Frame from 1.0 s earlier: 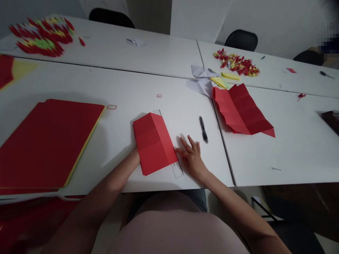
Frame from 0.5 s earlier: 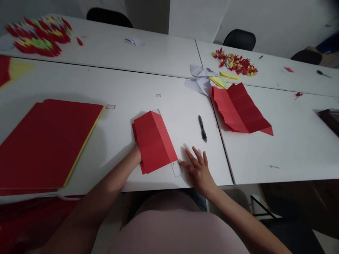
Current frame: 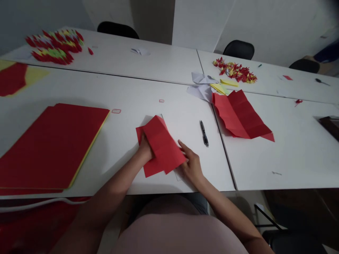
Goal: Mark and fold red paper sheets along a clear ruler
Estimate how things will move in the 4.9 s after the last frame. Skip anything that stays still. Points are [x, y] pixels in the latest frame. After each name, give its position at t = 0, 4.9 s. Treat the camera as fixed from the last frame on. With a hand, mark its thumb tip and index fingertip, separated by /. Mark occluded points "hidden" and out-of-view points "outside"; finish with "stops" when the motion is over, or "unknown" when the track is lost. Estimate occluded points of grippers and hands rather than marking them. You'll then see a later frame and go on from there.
right hand: [179, 156]/[178, 141] [173, 126]/[167, 124]

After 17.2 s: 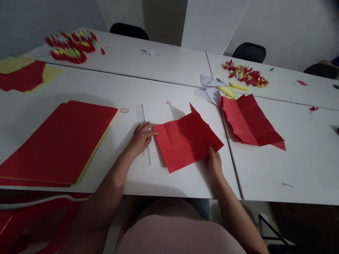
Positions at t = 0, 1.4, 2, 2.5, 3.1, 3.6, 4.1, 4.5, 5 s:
creased red paper sheet: [187, 140] [184, 134] [182, 129] [181, 127] stops
left hand: [148, 135]/[159, 136] [155, 140]/[159, 137] [164, 141]/[165, 133] [163, 142]/[170, 143] [168, 149]/[173, 152] [164, 149]/[170, 153] [158, 148]/[165, 152] [160, 148]/[167, 153] [161, 149]/[168, 153]
right hand: [210, 145]/[203, 143] [206, 135]/[204, 130] [190, 151]/[201, 135] [188, 153]/[179, 148] [185, 152]/[175, 150] [183, 150]/[172, 149] [183, 152]/[170, 149] [181, 150]/[169, 149] [188, 151]/[176, 151]

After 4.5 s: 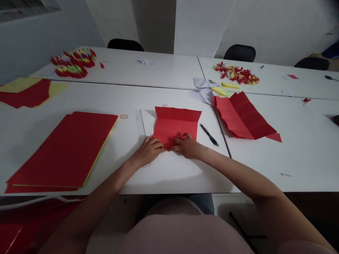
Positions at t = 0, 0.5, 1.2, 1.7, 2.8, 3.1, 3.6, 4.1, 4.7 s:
creased red paper sheet: [176, 128] [176, 127] [175, 129] [176, 128] [177, 129] [176, 129] [179, 131] [179, 137] [175, 146]
left hand: [159, 149]/[166, 153] [160, 149]/[167, 154] [162, 149]/[167, 154] [169, 150]/[170, 151] [151, 147]/[151, 147] [140, 145]/[143, 144] [166, 152]/[172, 136] [159, 150]/[163, 153] [139, 150]/[151, 150]
right hand: [179, 150]/[169, 150] [186, 150]/[175, 151] [203, 152]/[193, 154] [185, 153]/[178, 151] [182, 153]/[175, 151] [182, 153]/[175, 151] [184, 154]/[176, 148] [193, 151]/[188, 145] [189, 166]/[184, 157]

